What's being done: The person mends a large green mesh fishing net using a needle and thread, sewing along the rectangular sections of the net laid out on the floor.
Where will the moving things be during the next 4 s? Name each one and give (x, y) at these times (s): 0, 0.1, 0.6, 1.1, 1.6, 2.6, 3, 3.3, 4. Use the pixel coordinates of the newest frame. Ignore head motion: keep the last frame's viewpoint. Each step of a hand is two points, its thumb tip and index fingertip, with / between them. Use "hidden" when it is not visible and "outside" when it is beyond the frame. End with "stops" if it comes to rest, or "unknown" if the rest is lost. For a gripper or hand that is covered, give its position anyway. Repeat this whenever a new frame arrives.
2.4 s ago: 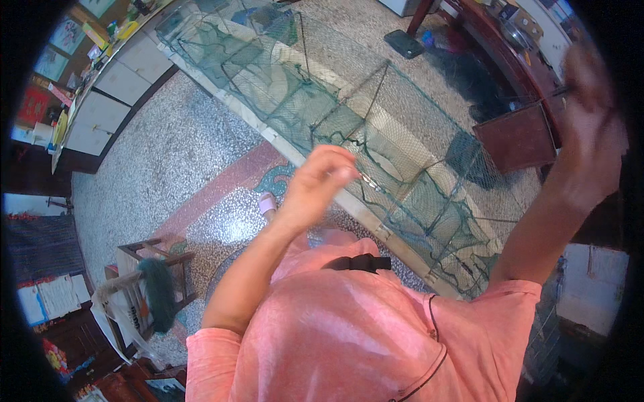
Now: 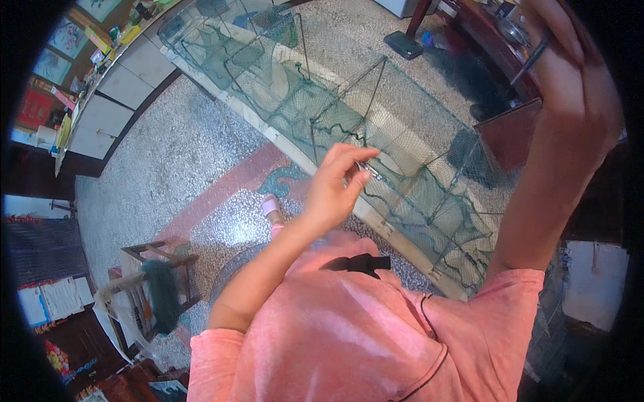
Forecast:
thin netting needle with thread: hidden (530, 66) (373, 159) (344, 175) (357, 135) (378, 139) (368, 154) (343, 169) (439, 98)
left hand: (367, 171)/(371, 161) (362, 168)/(366, 164) (330, 169)/(335, 172) (339, 172)/(340, 174) (359, 165)/(358, 164) (319, 154)/(327, 159) (332, 169)/(338, 171) (328, 171)/(330, 172) (337, 153)/(342, 158)

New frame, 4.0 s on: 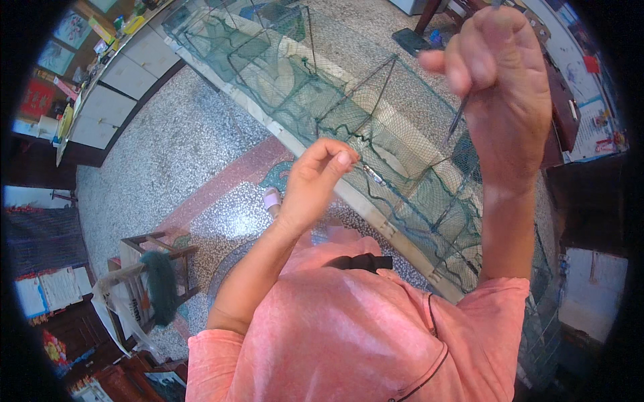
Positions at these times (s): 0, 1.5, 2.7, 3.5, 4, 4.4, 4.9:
thin netting needle with thread: (463, 106) hidden (322, 167) (417, 78) (363, 127) (348, 139) (313, 154)
left hand: (346, 152)/(350, 157) (359, 171)/(355, 158) (324, 159)/(325, 158) (313, 140)/(320, 149) (312, 139)/(317, 145) (315, 144)/(321, 149) (318, 149)/(317, 149)
right hand: (495, 24)/(474, 30) (381, 88)/(367, 97) (340, 158)/(335, 147) (426, 85)/(423, 80) (382, 126)/(377, 122) (369, 131)/(364, 126) (334, 152)/(332, 144)

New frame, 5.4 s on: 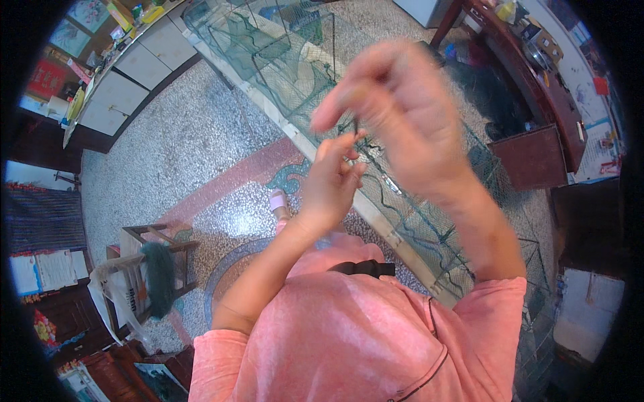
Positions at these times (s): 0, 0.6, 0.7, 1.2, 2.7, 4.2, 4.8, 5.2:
thin netting needle with thread: (355, 125) (363, 130) (363, 131) (366, 133) hidden (349, 135) (316, 155) (330, 147)
left hand: (361, 165)/(360, 148) (325, 131)/(331, 138) (319, 132)/(323, 140) (322, 142)/(326, 148) (348, 156)/(339, 133) (321, 142)/(323, 147) (326, 148)/(324, 141) (348, 157)/(343, 138)
right hand: (346, 95)/(346, 96) (573, 54)/(556, 41) (520, 56)/(503, 44) (382, 132)/(380, 130) (309, 144)/(311, 134) (369, 131)/(363, 129) (328, 154)/(329, 150) (322, 123)/(320, 119)

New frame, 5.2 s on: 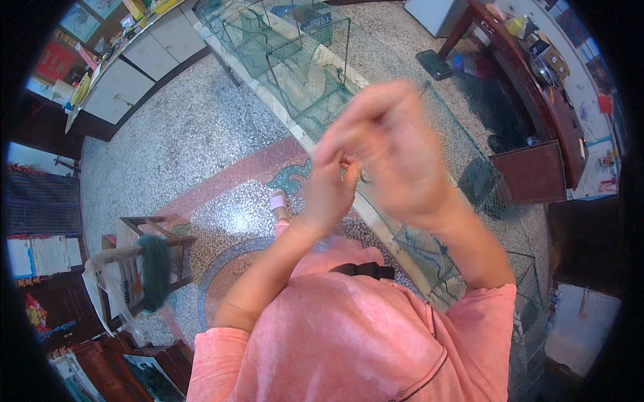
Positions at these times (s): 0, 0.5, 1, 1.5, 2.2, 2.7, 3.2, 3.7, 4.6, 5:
thin netting needle with thread: (341, 152) (358, 144) (375, 135) (333, 137) hidden hidden (351, 104) (316, 123) hidden (322, 88)
left hand: (358, 163)/(354, 144) (340, 131)/(344, 135) (321, 127)/(325, 130) (329, 136)/(331, 135) (364, 151)/(362, 135) (329, 132)/(332, 140) (299, 108)/(304, 113) (303, 123)/(304, 128) (299, 87)/(303, 100) (298, 90)/(298, 100)
right hand: (349, 131)/(345, 126) (497, 88)/(483, 81) (391, 137)/(389, 134) (345, 146)/(347, 135) (397, 37)/(380, 27) (476, 98)/(472, 98) (368, 102)/(366, 100) (332, 121)/(332, 114) outside (336, 90)/(340, 90)

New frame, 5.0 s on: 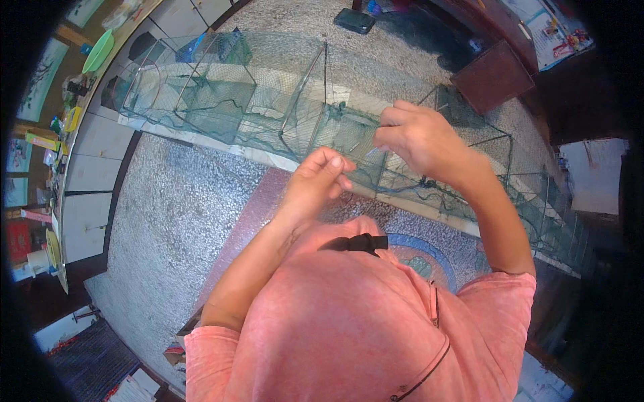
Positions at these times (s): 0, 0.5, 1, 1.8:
thin netting needle with thread: (372, 151) (349, 171) (355, 173) (367, 177)
left hand: (340, 157)/(344, 167) (322, 165)/(328, 175) (357, 190)/(352, 165) (361, 119)/(354, 130)
right hand: (390, 149)/(392, 146) (361, 176)/(356, 166) (317, 154)/(320, 150) (376, 191)/(378, 185)

